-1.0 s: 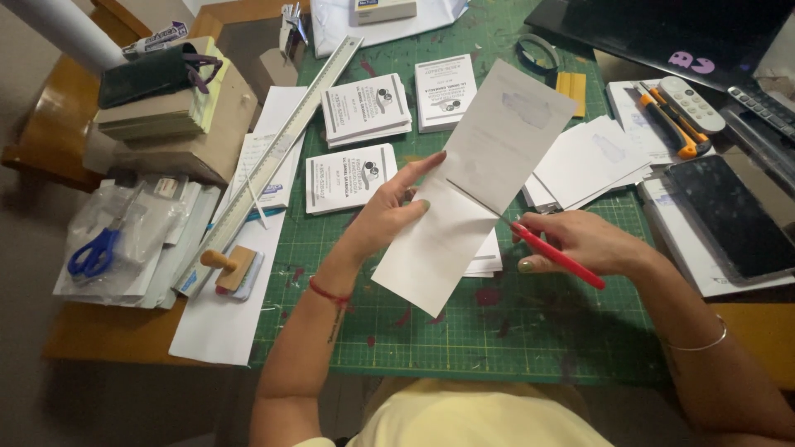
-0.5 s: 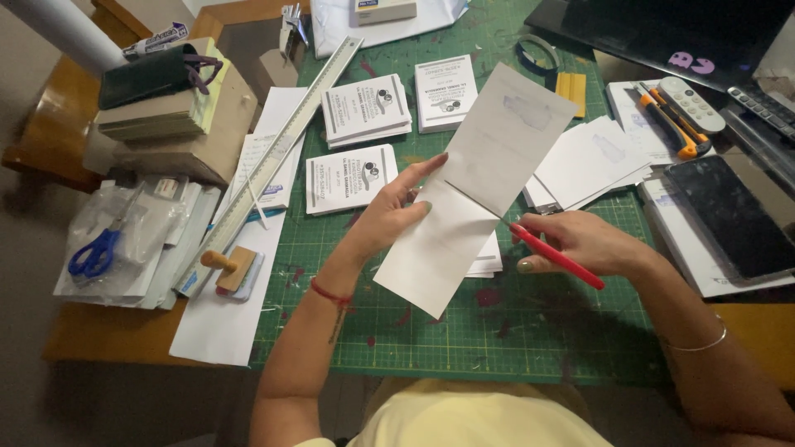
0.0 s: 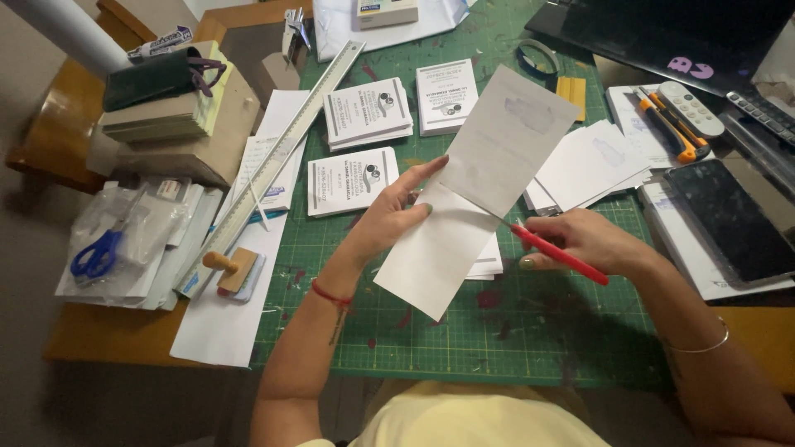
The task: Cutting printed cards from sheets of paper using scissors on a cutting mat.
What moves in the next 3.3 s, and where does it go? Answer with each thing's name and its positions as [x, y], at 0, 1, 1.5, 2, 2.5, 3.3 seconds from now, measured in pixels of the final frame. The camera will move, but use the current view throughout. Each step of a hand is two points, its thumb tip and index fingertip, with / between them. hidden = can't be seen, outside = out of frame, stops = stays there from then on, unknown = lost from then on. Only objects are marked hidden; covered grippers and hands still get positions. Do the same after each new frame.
red-handled scissors: [527, 236] [531, 236] [532, 230] [610, 169] [605, 157] [555, 180]
white paper card: [437, 251] [445, 261] [446, 251] [462, 278] [467, 278] [472, 236]
white paper card with blue stamp: [509, 142] [513, 154] [465, 163] [562, 180] [536, 178] [518, 187]
left hand: [426, 218]/[444, 161] [435, 228]/[455, 169] [433, 214]/[444, 154] [456, 234]/[484, 192] [457, 238]/[489, 205] [451, 197]/[449, 164]
right hand: [522, 260]/[525, 251] [531, 259]/[530, 252] [536, 253]/[534, 247] [582, 178]/[574, 190] [568, 180]/[563, 170] [531, 217]/[529, 202]

